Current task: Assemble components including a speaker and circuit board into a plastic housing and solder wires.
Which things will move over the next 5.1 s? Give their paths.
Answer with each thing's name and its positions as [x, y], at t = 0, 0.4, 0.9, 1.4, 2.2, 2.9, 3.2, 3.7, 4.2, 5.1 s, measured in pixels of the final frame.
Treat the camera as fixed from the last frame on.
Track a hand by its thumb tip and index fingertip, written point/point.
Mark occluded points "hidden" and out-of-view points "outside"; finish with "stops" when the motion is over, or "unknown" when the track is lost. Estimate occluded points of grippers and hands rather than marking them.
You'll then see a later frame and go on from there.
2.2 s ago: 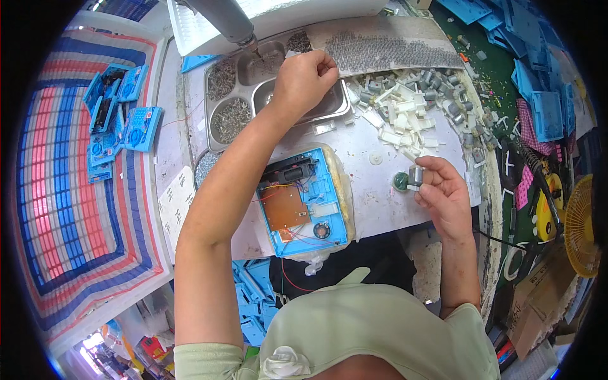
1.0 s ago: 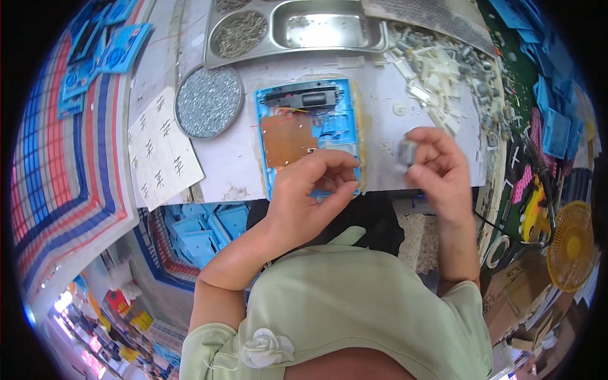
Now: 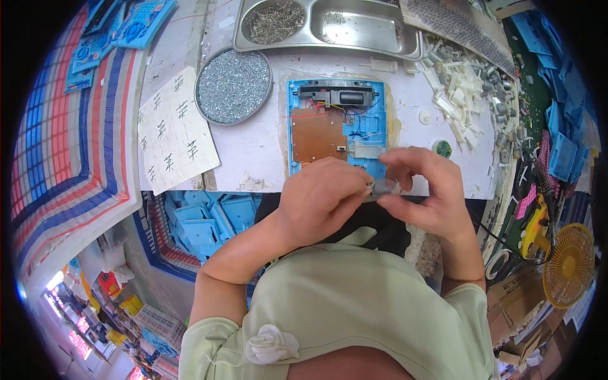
small silver motor: [382, 187] [372, 194] [369, 189] [432, 140] [374, 126] stops
thin yellow wire: [334, 107] [334, 107] [334, 107] [334, 107] [334, 107] hidden hidden hidden hidden [350, 113]
left hand: [363, 190]/[367, 185] [358, 199]/[357, 190] [352, 193]/[349, 185] [359, 153]/[367, 142] [304, 154]/[305, 144] [352, 126]/[352, 116] [346, 126]/[347, 120] [350, 123]/[353, 115] [349, 126]/[349, 121] [296, 111]/[285, 88]
right hand: [382, 194]/[382, 160] [379, 202]/[380, 191] [378, 196]/[378, 187] [430, 152]/[435, 132] [380, 134]/[382, 117] [382, 123]/[382, 107] [381, 130]/[378, 115] [371, 115]/[376, 105] [376, 103]/[386, 98] [372, 126]/[373, 120]

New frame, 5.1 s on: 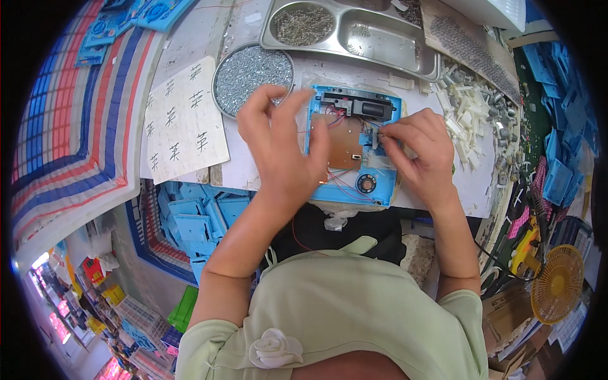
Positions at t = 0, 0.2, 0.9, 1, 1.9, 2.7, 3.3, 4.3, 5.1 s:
black soldering iron: [541, 211] [541, 211] [541, 211] [541, 211] [541, 239] [450, 197] [444, 196] [455, 198] [462, 197]
thin yellow wire: [369, 124] [381, 128] [381, 139] [383, 140] [368, 135] [378, 143] [377, 144] [378, 143] hidden
left hand: [318, 115]/[315, 91] [369, 140]/[380, 115] [373, 139]/[375, 133] [374, 143]/[380, 137] [363, 138]/[367, 131] [371, 149]/[375, 140] [370, 149]/[375, 140] [371, 148]/[375, 140] [364, 144]/[378, 135]
right hand: [386, 139]/[389, 134] [384, 135]/[388, 127] [527, 215]/[530, 211] [535, 228]/[534, 223] [535, 276]/[537, 260] [427, 200]/[443, 189] [424, 197]/[438, 190] [435, 200]/[451, 191] [440, 200]/[460, 191]

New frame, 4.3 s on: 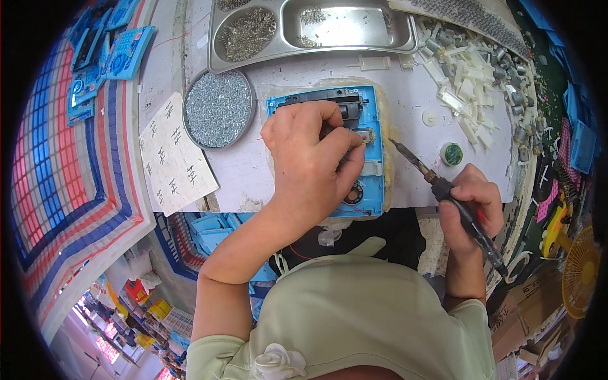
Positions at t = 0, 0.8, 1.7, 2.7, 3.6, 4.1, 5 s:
black soldering iron: [455, 203] [467, 198] [450, 198] [444, 193] [447, 196] [450, 195] [452, 197]
thin yellow wire: [364, 140] hidden hidden hidden hidden hidden [339, 138]
left hand: [353, 150]/[353, 142] [342, 148]/[352, 137] [349, 143]/[359, 134] [350, 144]/[360, 133] [352, 145]/[359, 131] [350, 143]/[359, 132] [312, 146]/[321, 127]
right hand: [436, 200]/[455, 188] [443, 200]/[465, 188] [421, 196]/[444, 182] [415, 191]/[436, 177] [420, 191]/[439, 189] [422, 191]/[442, 186] [424, 191]/[445, 185]

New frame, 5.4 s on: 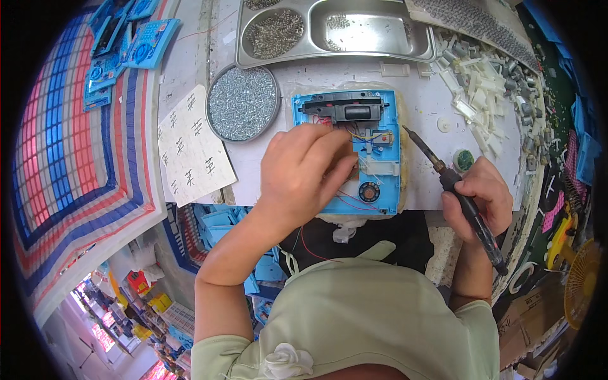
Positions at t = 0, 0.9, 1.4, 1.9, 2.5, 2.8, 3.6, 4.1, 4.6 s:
black soldering iron: [462, 195] [464, 188] [469, 187] [421, 137] [387, 111] [404, 127] [422, 187] stops
red and blue wire pair: [323, 121] [323, 131] [318, 127] [354, 127] [355, 129] [352, 126] [347, 126] stops
left hand: [342, 155]/[347, 142] [301, 145]/[303, 138] [300, 138]/[295, 132] [349, 134]/[348, 124] [348, 135]/[344, 131] [348, 138]/[341, 134] [342, 133]/[336, 130] stops
right hand: [441, 189]/[460, 183] [448, 186]/[468, 178] [450, 184]/[471, 175] [399, 157]/[411, 113] [367, 127]/[370, 88] [384, 136]/[392, 106] [401, 186]/[416, 171] [398, 184]/[405, 175] [403, 182]/[410, 171]

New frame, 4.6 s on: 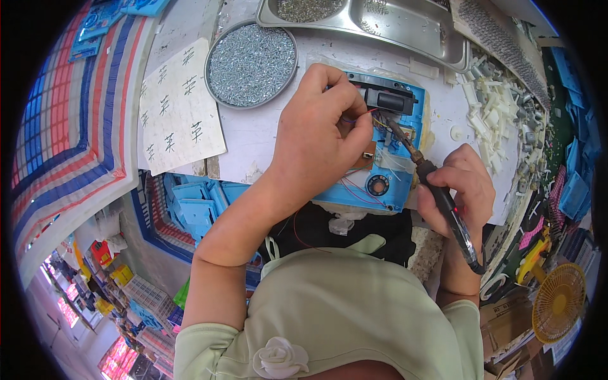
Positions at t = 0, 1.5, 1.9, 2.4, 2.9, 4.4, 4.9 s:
black soldering iron: [437, 187] [436, 185] [445, 195] [450, 196] [436, 184] [443, 191] [476, 195]
left hand: [365, 119]/[358, 113] [362, 116]/[358, 111] [362, 117]/[357, 112] [363, 117]/[357, 113] [365, 118]/[359, 114] [365, 118]/[359, 114] [380, 172]/[399, 158]
right hand: [417, 182]/[432, 173] [416, 180]/[435, 169] [422, 189]/[443, 180] [428, 191]/[449, 183] [414, 177]/[431, 166] [420, 184]/[439, 174] [459, 195]/[483, 186]

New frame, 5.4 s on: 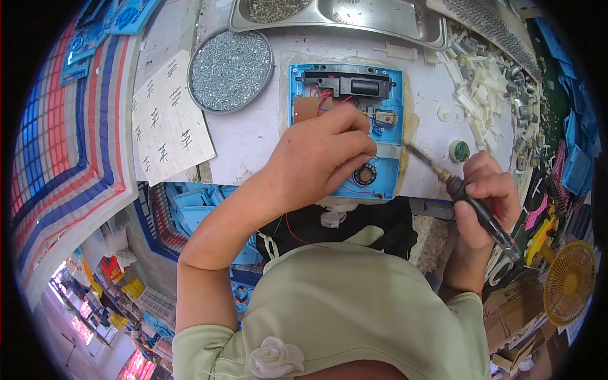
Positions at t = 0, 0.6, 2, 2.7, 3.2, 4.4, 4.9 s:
black soldering iron: [466, 199] [443, 207] [457, 217] [443, 209] [441, 208] [559, 261] [559, 216]
left hand: [360, 159]/[367, 151] [357, 165]/[366, 157] [350, 165]/[360, 157] [349, 174]/[355, 164] [354, 179]/[357, 169] [351, 173]/[352, 163] [338, 165]/[359, 148]
right hand: [453, 203]/[470, 185] [428, 208]/[436, 197] [444, 223]/[461, 207] [426, 208]/[435, 196] [423, 210]/[434, 194] [565, 255]/[566, 255] [555, 241]/[554, 225]

